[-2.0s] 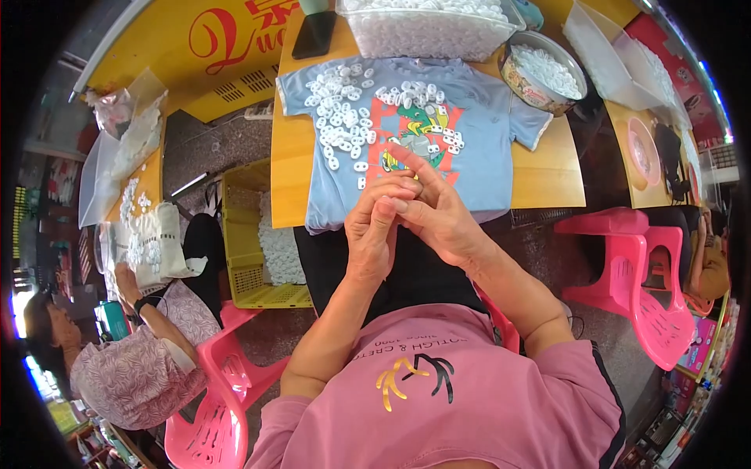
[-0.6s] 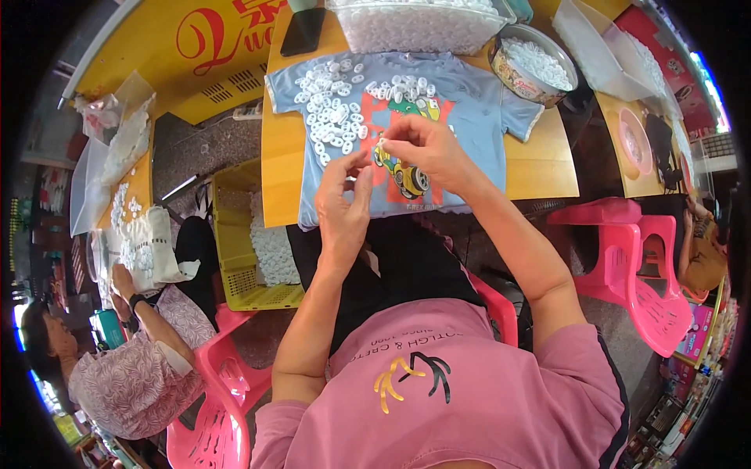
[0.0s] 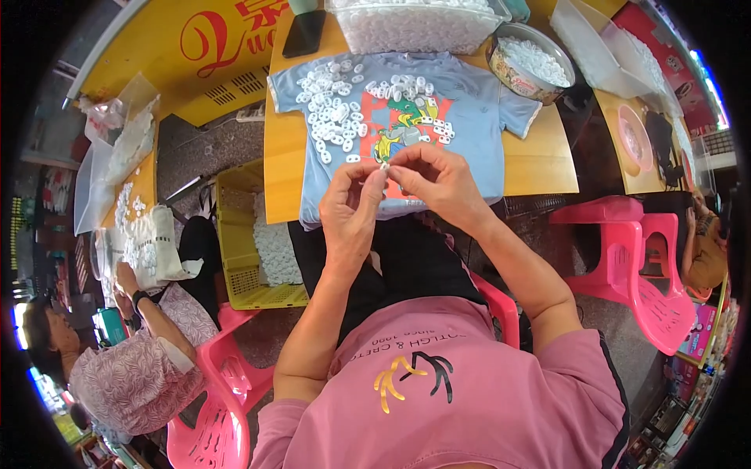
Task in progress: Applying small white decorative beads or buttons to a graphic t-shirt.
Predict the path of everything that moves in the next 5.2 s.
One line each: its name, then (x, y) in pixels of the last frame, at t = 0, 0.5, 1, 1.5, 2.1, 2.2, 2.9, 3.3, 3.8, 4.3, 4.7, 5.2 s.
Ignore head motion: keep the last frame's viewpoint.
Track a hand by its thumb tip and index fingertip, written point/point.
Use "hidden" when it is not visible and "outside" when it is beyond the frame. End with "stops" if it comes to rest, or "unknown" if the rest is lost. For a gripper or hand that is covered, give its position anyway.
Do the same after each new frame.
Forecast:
white oval plastic base piece: (385, 168) (350, 207) (355, 211) (373, 205) (400, 200) (400, 200) (397, 200) (397, 199) (397, 197) (401, 198) (429, 172) (426, 158)
left hand: (380, 175)/(376, 169) (347, 209)/(348, 204) (352, 214)/(353, 211) (371, 208)/(371, 204) (396, 201)/(395, 196) (395, 200)/(395, 195) (394, 202)/(394, 197) (395, 200)/(395, 196) (394, 199)/(395, 196) (396, 198)/(397, 194) (422, 176)/(420, 171) (422, 162)/(418, 159)
right hand: (395, 172)/(391, 167) (391, 166)/(391, 159) (417, 137)/(417, 129) (471, 152)/(472, 146) (489, 108)/(490, 104) (481, 106)/(481, 100) (458, 103)/(461, 100) (466, 101)/(471, 98) (476, 106)/(469, 102) (484, 109)/(469, 104) (488, 117)/(473, 126) (440, 142)/(432, 153)

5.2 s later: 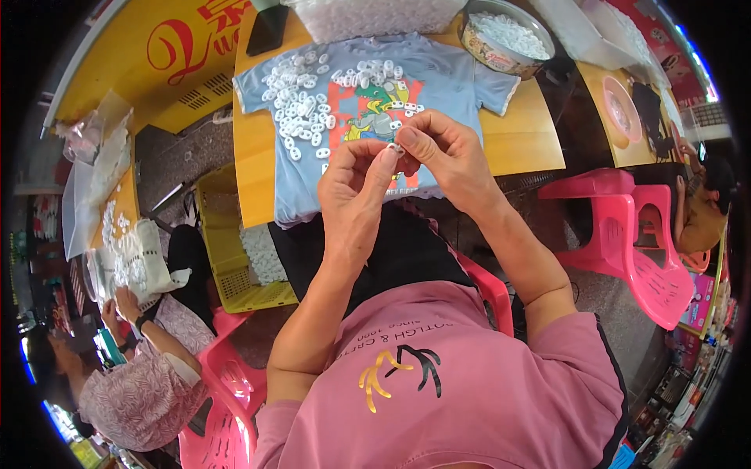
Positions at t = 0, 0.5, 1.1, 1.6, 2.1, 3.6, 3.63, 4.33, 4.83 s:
white oval plastic base piece: (394, 148) (382, 149) (372, 156) (376, 166) (379, 183) (317, 180) (319, 180) (343, 174) (348, 164)
white oval plastic cap: hidden hidden hidden hidden hidden (336, 154) (337, 155) (358, 155) (355, 147)
left hand: (390, 152)/(387, 149) (383, 155)/(377, 153) (368, 159)/(368, 157) (375, 169)/(375, 167) (378, 190)/(375, 189) (308, 187)/(312, 180) (311, 187)/(314, 179) (331, 179)/(336, 170) (340, 167)/(340, 164)
right hand: (407, 129)/(400, 142) (390, 137)/(389, 144) (388, 148)/(388, 145) (392, 164)/(394, 154) (389, 186)/(389, 176) (347, 149)/(337, 144) (348, 150)/(339, 144) (366, 156)/(360, 140) (371, 149)/(357, 135)

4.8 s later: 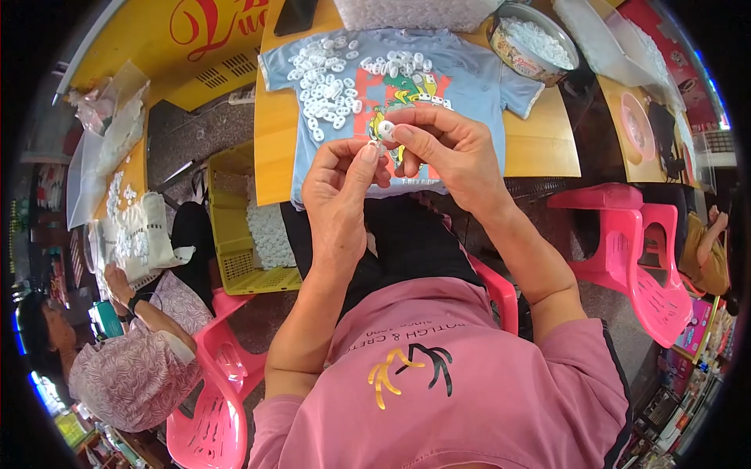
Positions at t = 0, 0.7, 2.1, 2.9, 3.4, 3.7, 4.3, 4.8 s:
white oval plastic base piece: (377, 147) (373, 148) (352, 167) hidden hidden hidden hidden hidden
white oval plastic cap: (386, 130) (374, 140) (352, 165) hidden hidden hidden hidden hidden
left hand: (369, 149)/(368, 146) (368, 149)/(368, 152) (352, 169)/(377, 157) (321, 153)/(327, 139) (316, 153)/(323, 145) (312, 160)/(319, 151) (339, 191)/(347, 182) (341, 219)/(358, 209)
right hand: (403, 133)/(389, 119) (391, 146)/(383, 132) (369, 165)/(361, 132) (364, 56)/(355, 56) (338, 65)/(337, 61) (326, 73)/(327, 66) (293, 67)/(295, 63) (289, 146)/(286, 138)

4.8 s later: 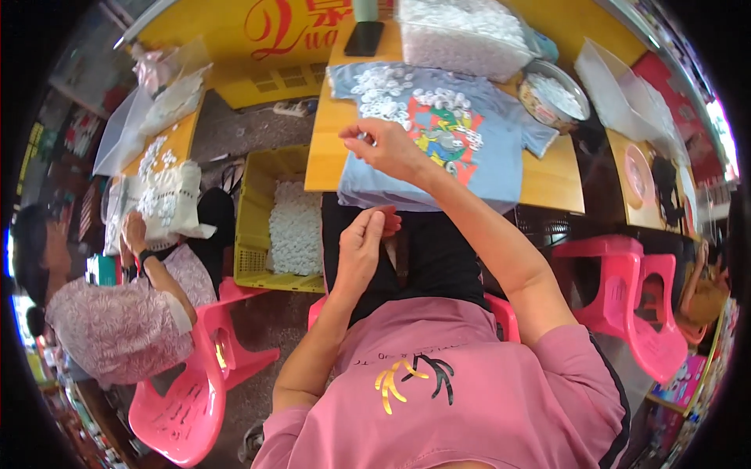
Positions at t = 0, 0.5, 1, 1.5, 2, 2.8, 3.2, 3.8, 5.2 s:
white two-hole plastic piece: (394, 161) (394, 161) (394, 161) (390, 164) (408, 156) (437, 143) stops
white oval plastic base piece: hidden hidden hidden hidden (484, 133) (447, 145) (443, 156) (442, 158) (462, 137)
left hand: (379, 213)/(394, 209) (398, 213)/(407, 209) (416, 203)/(421, 199) (390, 169)/(390, 162) (434, 141)/(441, 132) (442, 145)/(441, 145) (441, 155)/(441, 157) (436, 154)/(437, 156) (460, 138)/(458, 141)
right hand: (348, 142)/(346, 135) (495, 155)/(493, 148) (460, 145)/(459, 139) (457, 154)/(453, 145) (493, 136)/(485, 133) (457, 147)/(450, 148) (490, 144)/(491, 141) (510, 132)/(514, 131) (477, 133)/(470, 137)

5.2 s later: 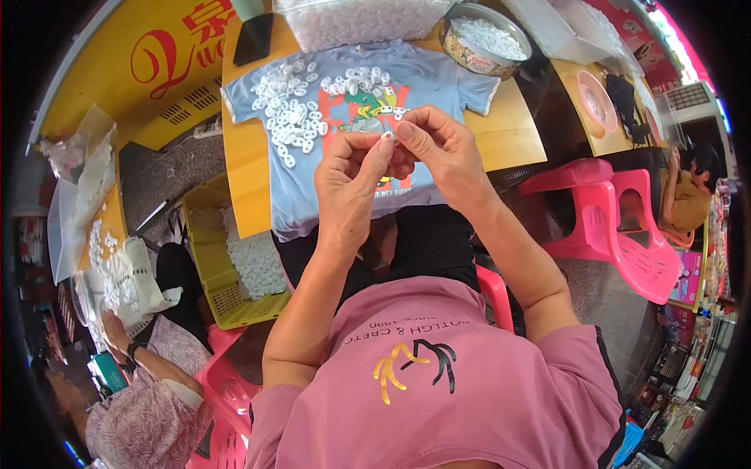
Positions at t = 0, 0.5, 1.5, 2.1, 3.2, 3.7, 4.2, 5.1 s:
white oval plastic base piece: (387, 136) (388, 143) (374, 141) (386, 154) (402, 153) (407, 153) (404, 159) (381, 176)
left hand: (384, 139)/(384, 140) (384, 146)/(385, 148) (372, 143)/(373, 145) (386, 156)/(384, 159) (398, 153)/(396, 157) (405, 157)/(400, 161) (402, 163)/(400, 167) (380, 180)/(377, 181)
right hand: (403, 127)/(397, 131) (404, 129)/(397, 134) (383, 132)/(379, 138) (399, 151)/(405, 150) (415, 162)/(417, 153) (411, 157)/(414, 154) (418, 163)/(423, 161) (385, 171)/(388, 174)

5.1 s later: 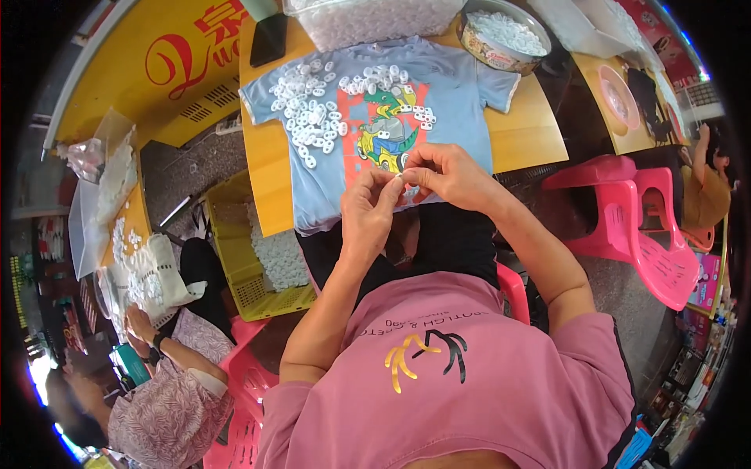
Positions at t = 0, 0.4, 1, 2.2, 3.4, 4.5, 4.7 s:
white oval plastic base piece: (400, 176) (342, 172) (332, 167) (361, 157) (354, 189) hidden hidden
white oval plastic cap: hidden hidden (347, 132) (361, 148) (353, 185) hidden hidden
left hand: (399, 179)/(397, 181) (341, 177)/(343, 177) (331, 171)/(335, 173) (358, 158)/(362, 162) (348, 196)/(381, 172) (240, 250)/(231, 239) (269, 231)/(264, 217)
right hand: (405, 171)/(407, 173) (362, 130)/(365, 128) (352, 132)/(353, 129) (381, 154)/(374, 142) (370, 187)/(362, 136) (428, 117)/(427, 112) (395, 130)/(394, 123)

